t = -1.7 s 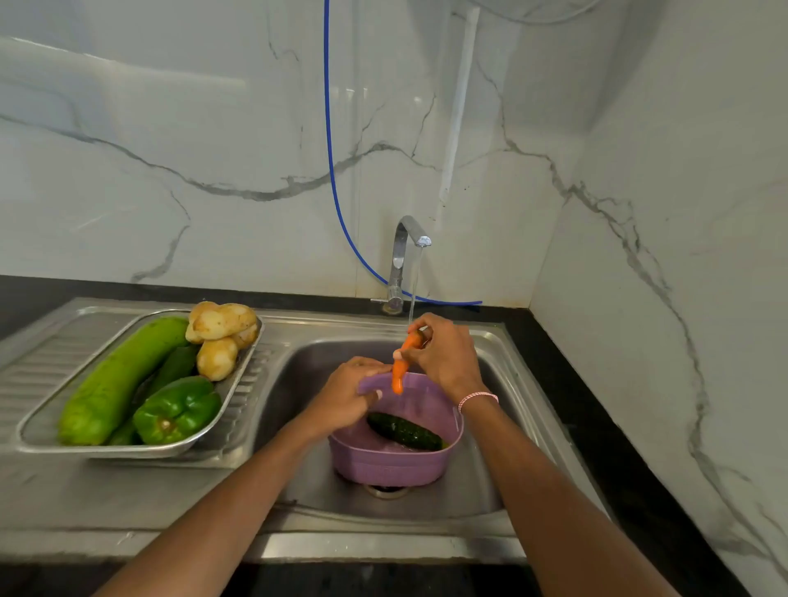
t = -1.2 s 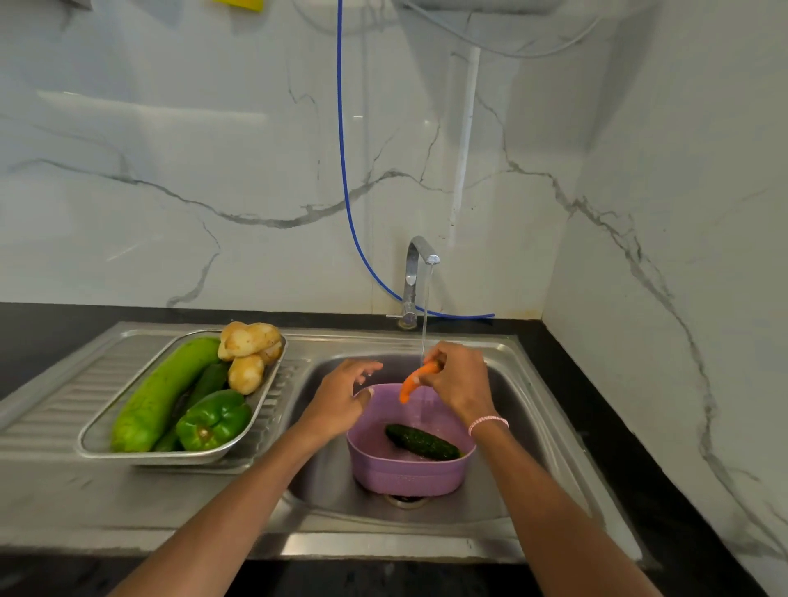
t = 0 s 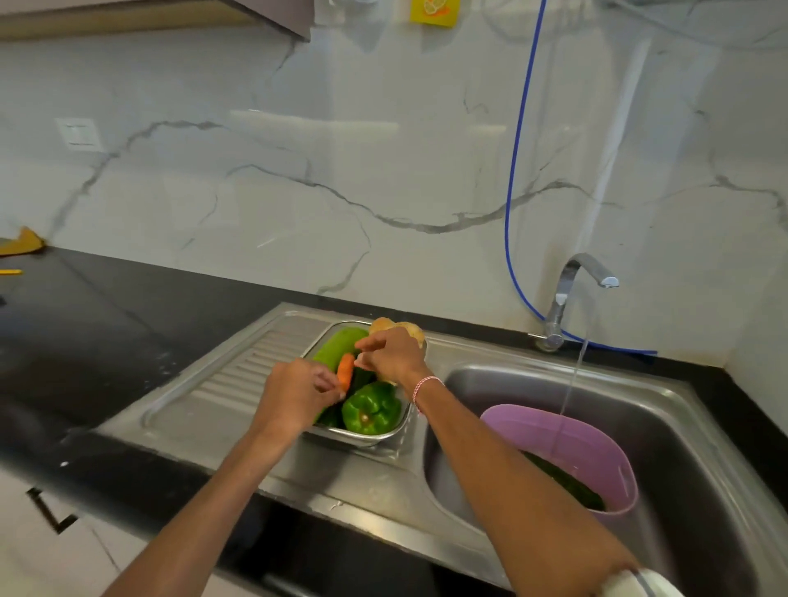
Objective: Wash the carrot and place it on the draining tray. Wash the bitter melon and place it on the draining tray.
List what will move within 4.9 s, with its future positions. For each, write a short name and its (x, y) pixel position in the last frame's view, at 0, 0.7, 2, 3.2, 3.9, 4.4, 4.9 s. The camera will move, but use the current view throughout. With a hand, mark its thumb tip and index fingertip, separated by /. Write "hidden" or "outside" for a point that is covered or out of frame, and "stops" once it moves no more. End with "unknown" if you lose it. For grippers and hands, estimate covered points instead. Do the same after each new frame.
dark green bitter melon: (566, 482) (566, 482) (565, 420) (554, 418) (562, 421) (545, 423) (548, 425)
left hand: (346, 399)/(342, 392) (508, 395)/(509, 399) (544, 407)/(538, 380) (558, 448)/(571, 398) (563, 448)/(564, 413) (569, 431)/(544, 409) (565, 400)/(559, 400)
right hand: (361, 364)/(356, 349) (536, 410)/(524, 411) (551, 425)/(553, 419) (538, 420)/(553, 396) (593, 388)/(575, 407) (544, 401)/(550, 392) (567, 385)/(559, 380)

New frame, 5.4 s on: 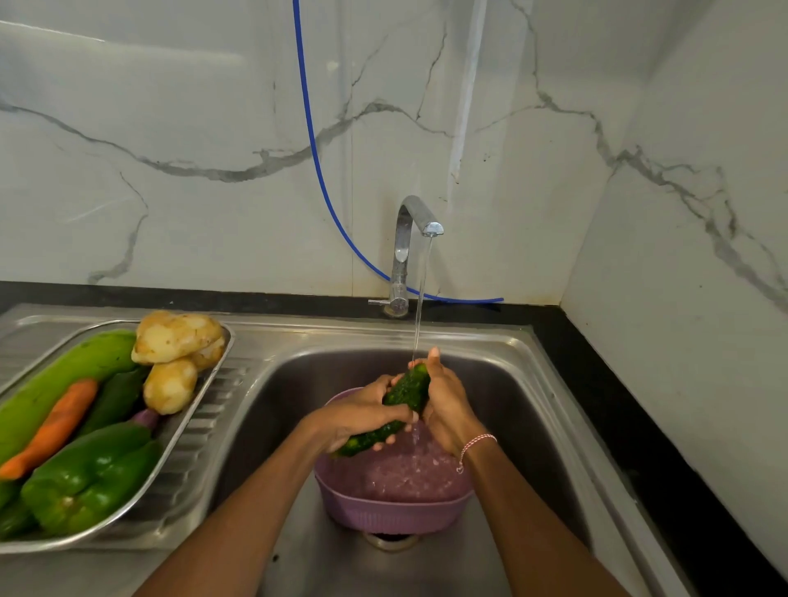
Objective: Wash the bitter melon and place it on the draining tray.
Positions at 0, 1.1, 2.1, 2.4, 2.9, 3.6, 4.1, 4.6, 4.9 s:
dark green bitter melon: (390, 409) (385, 407) (386, 392) (393, 383) (397, 410) (393, 408) (383, 420) (369, 414) (367, 421)
left hand: (420, 419)/(412, 385) (401, 355)/(412, 402) (384, 369)/(398, 389) (387, 366)/(387, 375) (397, 363)/(411, 369) (413, 416)/(414, 393) (402, 432)/(405, 379) (380, 429)/(378, 402) (387, 433)/(380, 433)
right hand: (429, 351)/(404, 366) (396, 364)/(399, 354) (423, 356)/(417, 359) (413, 375)/(423, 362) (380, 391)/(388, 368) (409, 352)/(401, 373) (420, 377)/(399, 378) (400, 376)/(387, 373) (398, 368)/(389, 386)

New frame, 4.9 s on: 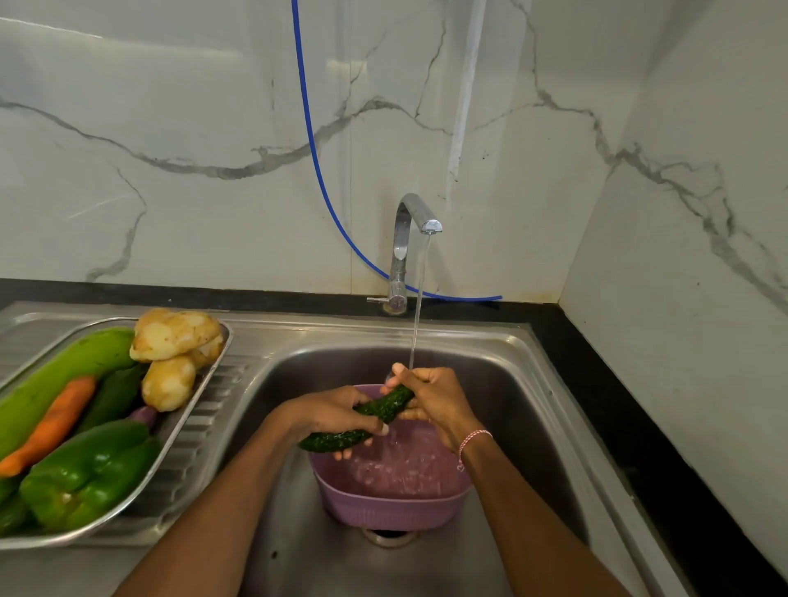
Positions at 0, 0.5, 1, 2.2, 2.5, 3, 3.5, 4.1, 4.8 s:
dark green bitter melon: (366, 418) (364, 417) (362, 403) (377, 389) (373, 391) (389, 403) (380, 394) (388, 392) (391, 383)
left hand: (385, 431)/(379, 430) (385, 436)/(385, 419) (389, 411)/(377, 394) (396, 392)/(382, 400) (372, 417)/(368, 388) (388, 422)/(390, 387) (395, 408)/(389, 390) (390, 414)/(397, 369) (404, 381)/(403, 376)
right hand: (396, 366)/(388, 384) (403, 372)/(399, 372) (405, 359)/(397, 357) (406, 371)/(411, 377) (385, 376)/(392, 382) (399, 361)/(402, 415) (397, 393)/(399, 402) (398, 422)/(398, 402) (413, 394)/(407, 366)

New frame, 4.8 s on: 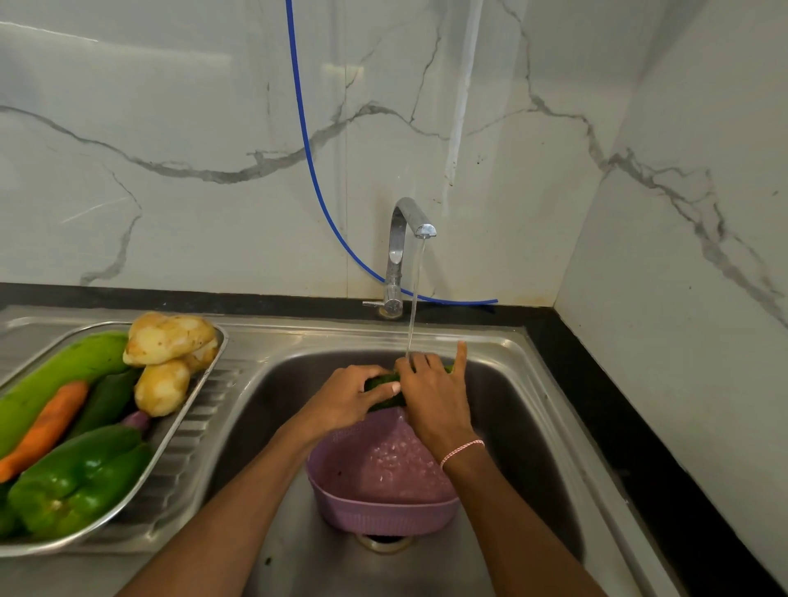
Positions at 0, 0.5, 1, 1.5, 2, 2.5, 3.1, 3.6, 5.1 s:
dark green bitter melon: (387, 386) (384, 387) (378, 381) (373, 394) (369, 405) (389, 404) (396, 384) (401, 352) (435, 414)
left hand: (399, 385)/(398, 379) (387, 403)/(385, 368) (370, 360)/(354, 386) (365, 374)/(357, 409) (370, 385)/(345, 382) (357, 396)/(356, 407) (368, 448)/(374, 414) (335, 439)/(349, 412) (324, 433)/(344, 414)
right hand: (409, 398)/(402, 370) (387, 412)/(406, 395) (404, 374)/(408, 361) (436, 353)/(428, 360) (382, 427)/(393, 403) (407, 423)/(420, 404) (385, 397)/(406, 361) (384, 360)/(406, 326) (422, 423)/(432, 404)

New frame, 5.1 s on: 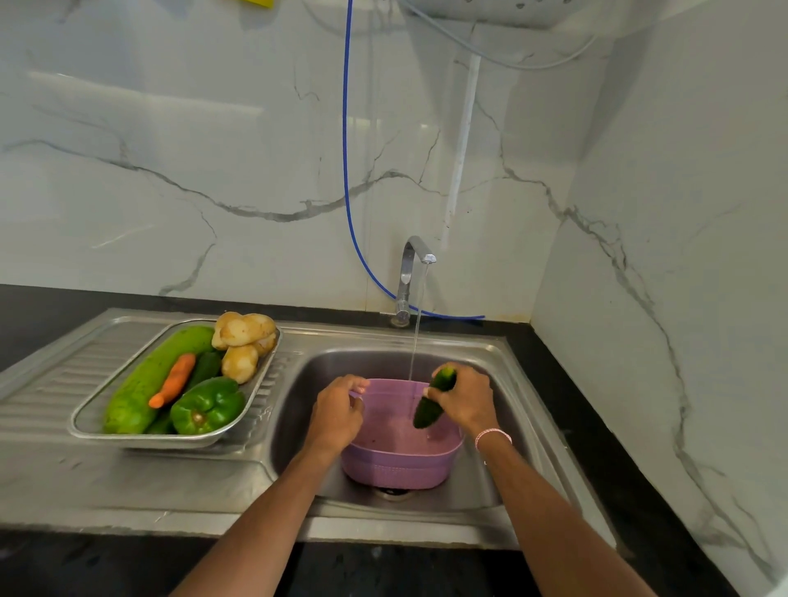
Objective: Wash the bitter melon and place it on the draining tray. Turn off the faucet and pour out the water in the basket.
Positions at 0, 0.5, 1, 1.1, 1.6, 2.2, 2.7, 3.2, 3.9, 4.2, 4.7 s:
dark green bitter melon: (433, 399) (424, 400) (312, 316) (280, 309) (206, 370) (198, 377) stops
left hand: (352, 403)/(367, 389) (352, 403)/(367, 388) (285, 351)/(275, 320) (247, 337)/(234, 306) (169, 406)/(171, 366) (227, 368)/(251, 357) (344, 372)/(357, 363) (354, 367)/(353, 358) (352, 369)/(356, 359) (356, 378)/(362, 368) (335, 406)/(337, 408)
right hand: (424, 395)/(431, 382) (415, 396)/(428, 376) (315, 298)/(335, 299) (285, 288)/(306, 292) (238, 358)/(255, 342) (332, 344)/(323, 346) (435, 336)/(427, 337) (399, 329)/(406, 316) (402, 309)/(407, 320) (429, 354)/(426, 360) (466, 426)/(465, 426)

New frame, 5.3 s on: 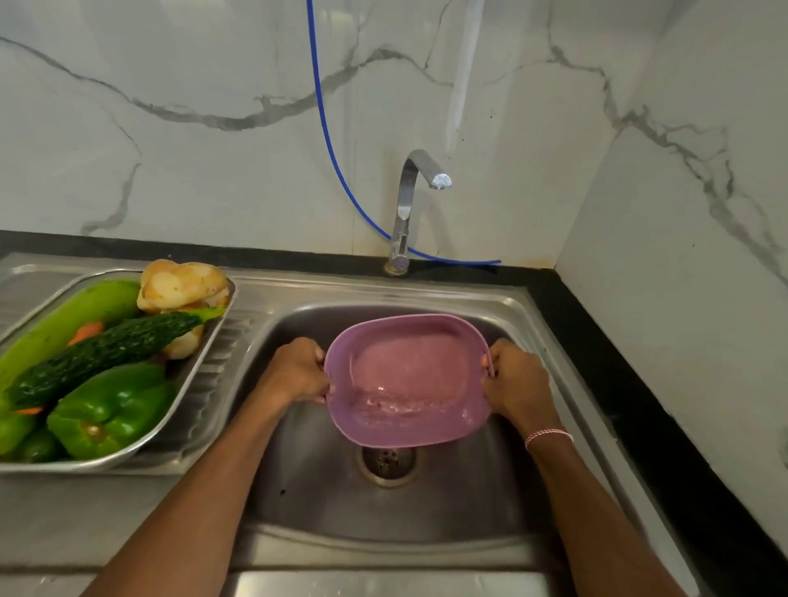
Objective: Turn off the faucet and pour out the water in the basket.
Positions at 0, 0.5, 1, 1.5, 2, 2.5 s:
pink plastic basket: (409, 380) (404, 351) (416, 330) (423, 318) (414, 349) (555, 285)
left hand: (329, 395)/(326, 377) (328, 404)/(332, 357) (324, 364)/(332, 331) (321, 343)/(328, 320) (333, 358)/(344, 336) (458, 257)/(471, 275)
right hand: (486, 364)/(487, 367) (498, 390)/(479, 367) (526, 358)/(513, 343) (522, 354)/(509, 340) (492, 411)/(508, 397) (629, 379)/(641, 355)

